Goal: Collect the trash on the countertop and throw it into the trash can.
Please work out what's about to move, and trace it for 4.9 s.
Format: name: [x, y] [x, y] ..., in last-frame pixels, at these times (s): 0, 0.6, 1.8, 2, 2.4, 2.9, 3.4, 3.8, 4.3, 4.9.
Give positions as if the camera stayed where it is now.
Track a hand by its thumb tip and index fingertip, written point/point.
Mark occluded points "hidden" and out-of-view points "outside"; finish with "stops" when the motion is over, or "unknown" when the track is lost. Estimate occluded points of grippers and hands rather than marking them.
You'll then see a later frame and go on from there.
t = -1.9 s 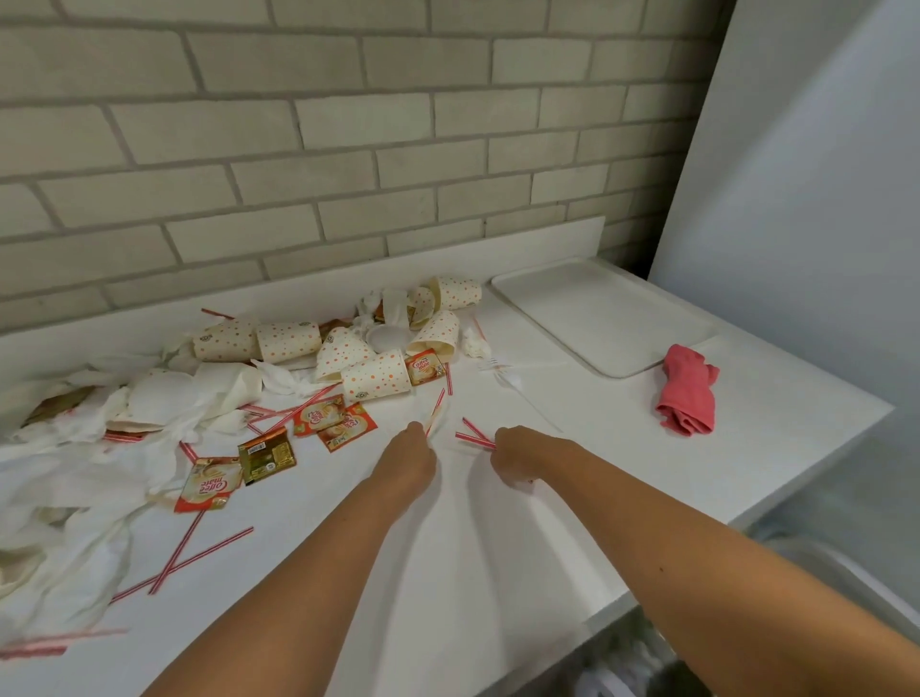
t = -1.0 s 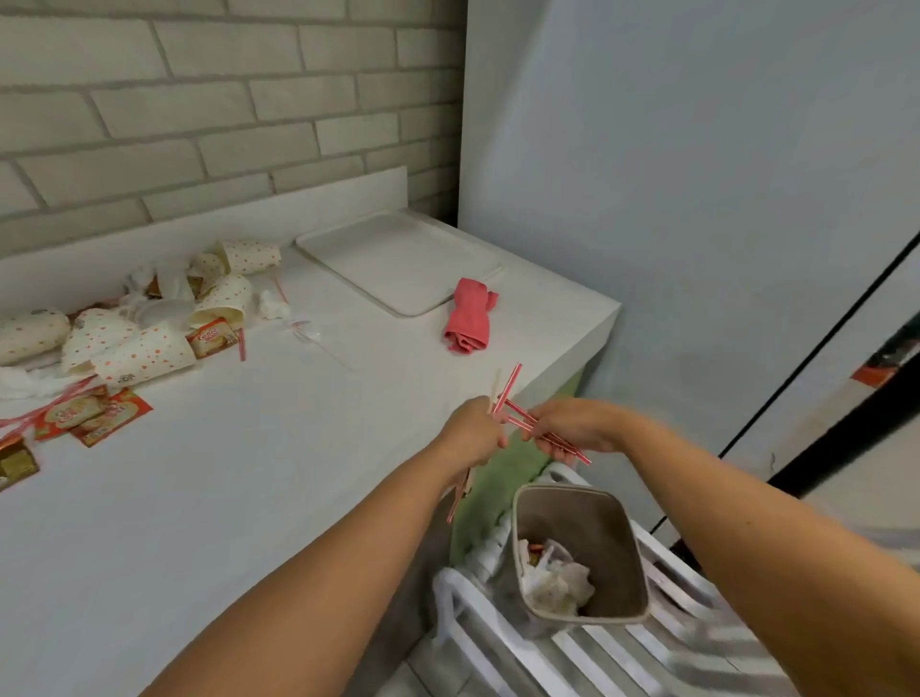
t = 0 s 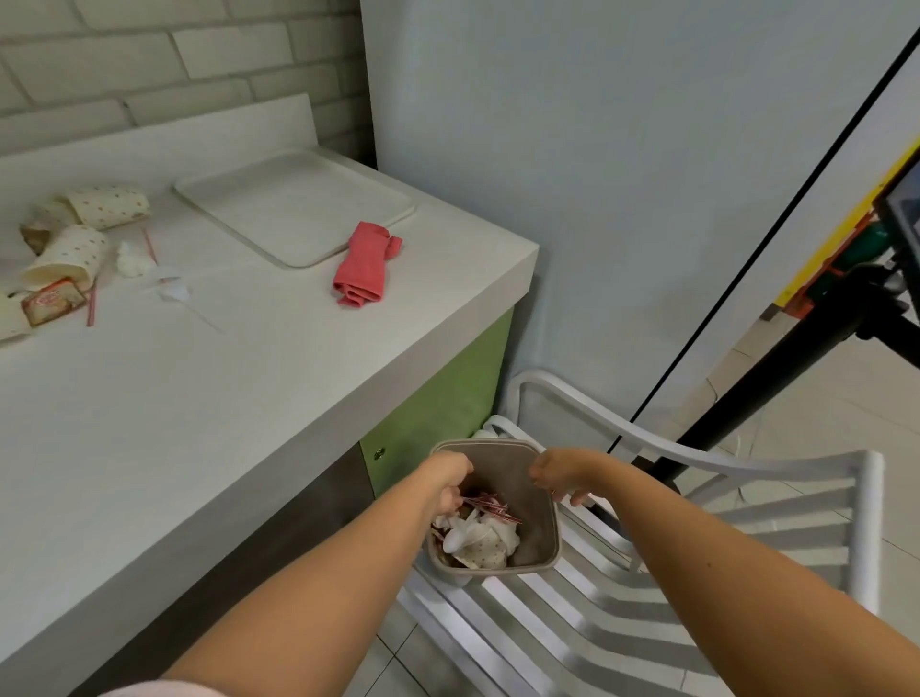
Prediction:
left hand: [468, 474]/[457, 476] [334, 419]/[354, 423] outside outside outside outside outside outside outside outside
right hand: [542, 479]/[537, 481] [407, 447]/[413, 453] outside outside outside outside outside outside outside outside

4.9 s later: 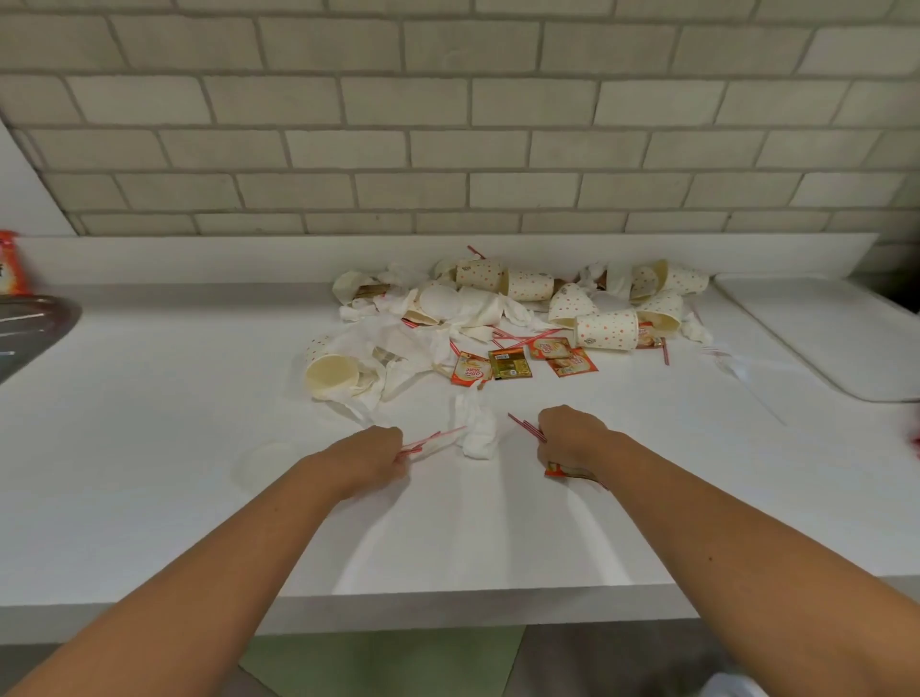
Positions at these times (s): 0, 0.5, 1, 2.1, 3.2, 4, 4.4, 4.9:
bunch of red straws: [417, 447] [559, 408] outside outside hidden hidden hidden hidden
orange creamer sachet: [561, 471] [705, 509] outside outside outside hidden hidden hidden
pair of red straws: [526, 427] [645, 456] outside outside hidden hidden hidden hidden
small crumpled white tissue: [476, 427] [476, 427] [476, 427] [476, 427] [476, 427] [476, 427] [461, 419] [442, 428]
white plastic lid: [269, 466] [269, 466] [269, 466] [269, 466] [269, 466] [269, 466] [279, 470] [291, 475]
left hand: [403, 455]/[389, 460] [540, 421]/[540, 416] outside outside [825, 504]/[821, 489] [352, 426]/[345, 399] [314, 460]/[267, 423] [330, 450]/[281, 429]
right hand: [543, 447]/[546, 440] [663, 477]/[671, 484] outside outside [867, 559]/[880, 571] [475, 433]/[473, 398] [444, 445]/[452, 390] [452, 407]/[444, 413]

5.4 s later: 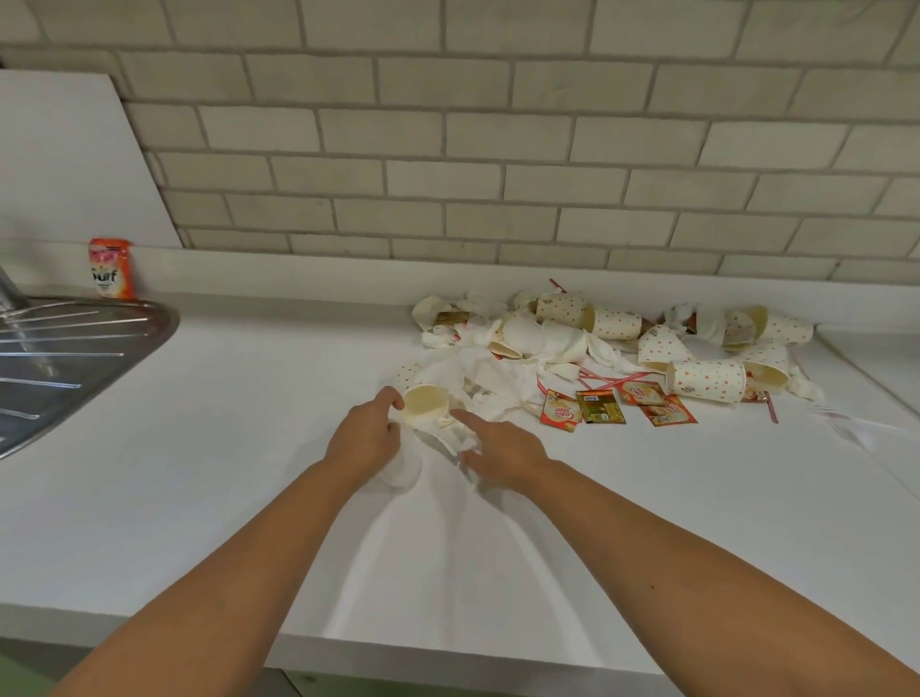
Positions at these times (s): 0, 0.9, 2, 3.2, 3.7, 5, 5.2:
white plastic lid: [400, 464] hidden [356, 366] [367, 390] [662, 446] outside outside
polka dot paper cup: [423, 400] [419, 379] [307, 432] [395, 347] [650, 377] outside outside
large crumpled white tissue: [460, 428] [497, 455] [610, 394] [572, 432] [745, 474] outside outside
left hand: [387, 417]/[397, 405] [407, 391]/[400, 381] [340, 357]/[360, 358] [367, 352]/[375, 356] [655, 397]/[667, 405] outside outside
right hand: [458, 449]/[452, 406] [495, 489]/[496, 470] [581, 394]/[584, 401] [544, 420]/[555, 430] [734, 465]/[748, 480] outside outside

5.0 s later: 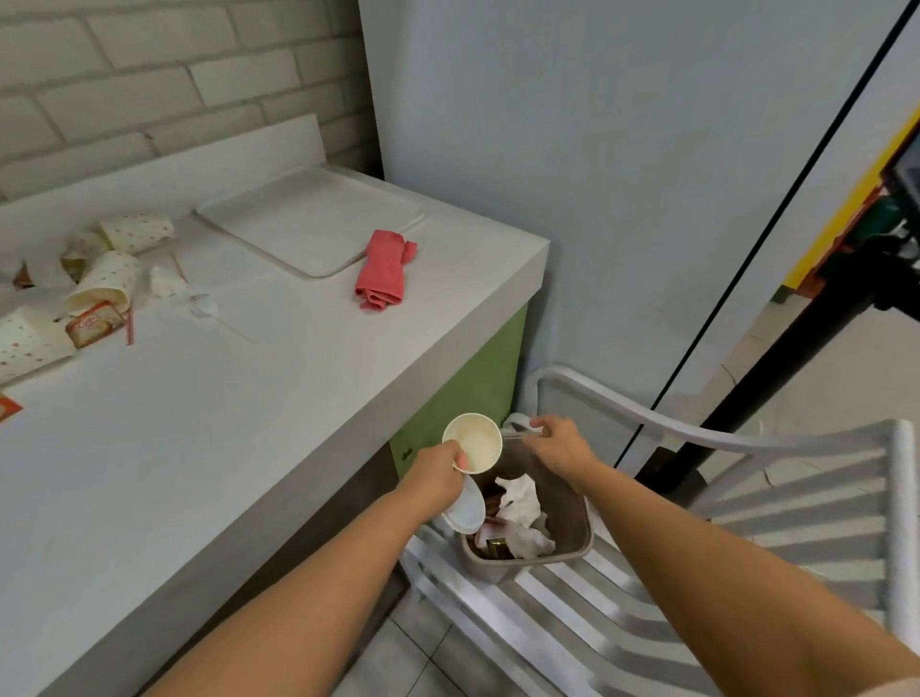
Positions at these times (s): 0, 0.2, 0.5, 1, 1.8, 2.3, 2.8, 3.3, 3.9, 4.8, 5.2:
white plastic lid: [464, 504] [479, 510] [501, 518] [492, 514] hidden hidden hidden hidden hidden hidden hidden
polka dot paper cup: [471, 443] [489, 450] [523, 468] [515, 500] stops
left hand: [449, 466]/[457, 465] [469, 470]/[480, 471] [496, 483]/[512, 460] [491, 503]/[489, 464] [240, 385]/[250, 387] outside outside outside outside outside outside
right hand: [521, 436]/[527, 426] [492, 437]/[496, 429] [549, 450]/[528, 436] [548, 478]/[537, 475] [309, 426]/[330, 434] outside outside outside outside outside outside

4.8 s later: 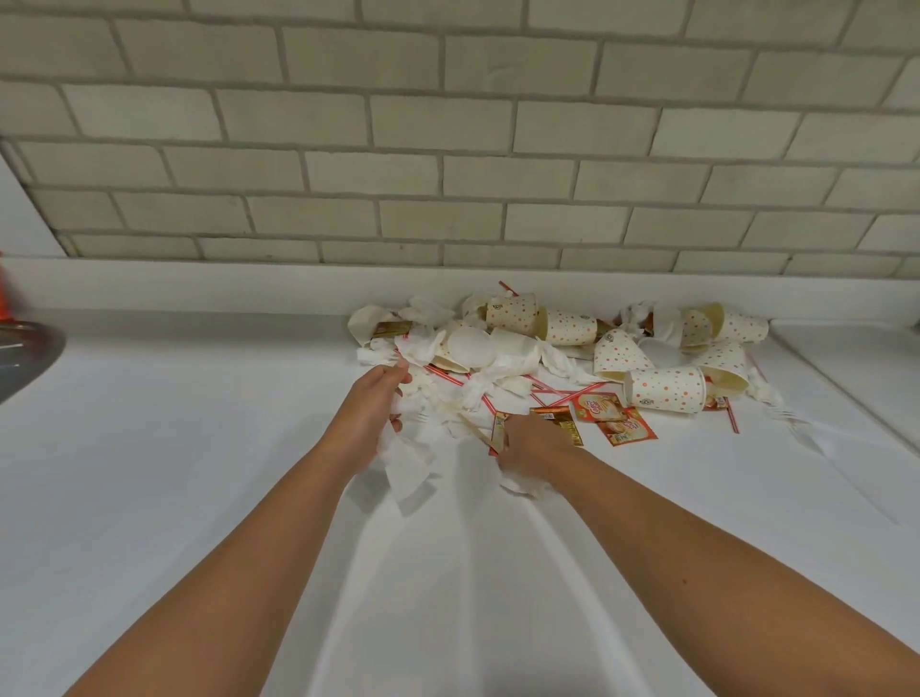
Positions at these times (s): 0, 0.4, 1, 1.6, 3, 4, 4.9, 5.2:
white tissue: [405, 453] [461, 431] [717, 481] outside outside stops
white tissue with wooden stirrer: [515, 474] [553, 480] [828, 544] outside outside stops
orange and dark gold sachets: [535, 427] [535, 427] [535, 427] [535, 427] [535, 427] [535, 427] [527, 444] [550, 439]
pair of orange sachets: [614, 417] [614, 417] [614, 417] [614, 417] [614, 417] [614, 417] [591, 421] [601, 440]
left hand: [408, 361]/[414, 383] [440, 415]/[464, 390] [713, 466]/[759, 474] outside outside [634, 454]/[638, 455] [522, 457]/[505, 428] [559, 438]/[539, 430]
right hand: [496, 453]/[508, 447] [534, 438]/[541, 443] [825, 499]/[834, 511] outside outside [777, 525]/[757, 520] [603, 423]/[612, 423] [604, 437]/[627, 414]

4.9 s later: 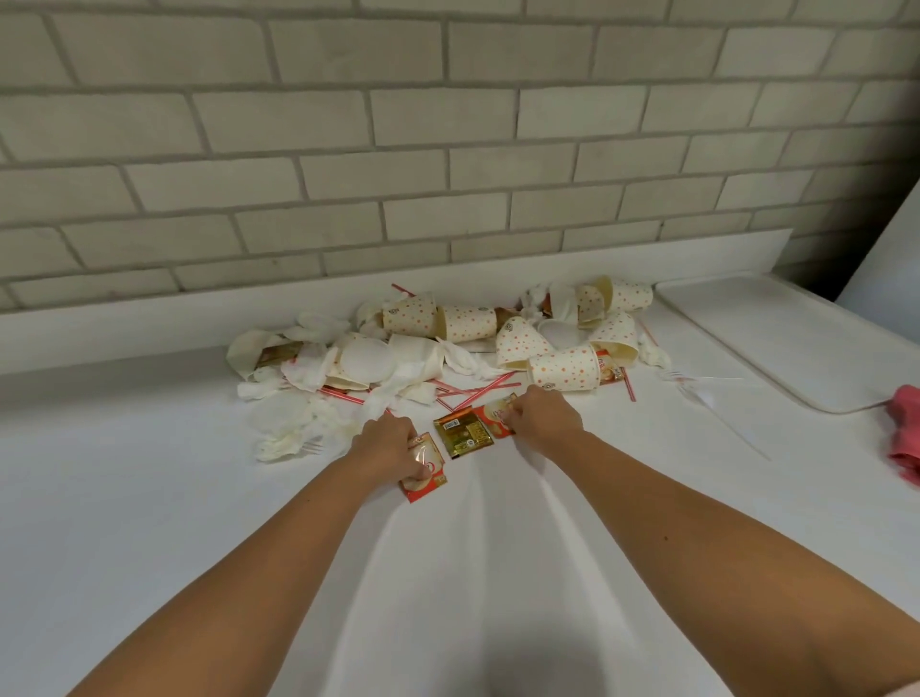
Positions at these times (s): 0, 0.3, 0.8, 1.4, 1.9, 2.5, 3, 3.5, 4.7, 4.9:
orange and dark gold sachets: [436, 456] [457, 447] [477, 457] [593, 487] [890, 596] outside outside outside hidden hidden
pair of orange sachets: [499, 417] [511, 434] [543, 468] [686, 522] outside outside outside outside hidden hidden
polka dot paper cup: [563, 369] [563, 369] [563, 369] [563, 369] [563, 369] [563, 369] [563, 369] [563, 369] [588, 372] [579, 370]
left hand: [431, 471]/[412, 443] [464, 444]/[445, 438] [491, 461]/[481, 421] [603, 490]/[600, 468] [892, 579]/[898, 540] outside outside outside [589, 418]/[611, 364] [574, 405]/[600, 356]
right hand: [510, 418]/[520, 414] [513, 431]/[533, 402] [538, 469]/[552, 448] [681, 523]/[678, 504] outside outside outside outside [778, 501]/[753, 449] [739, 487]/[725, 430]

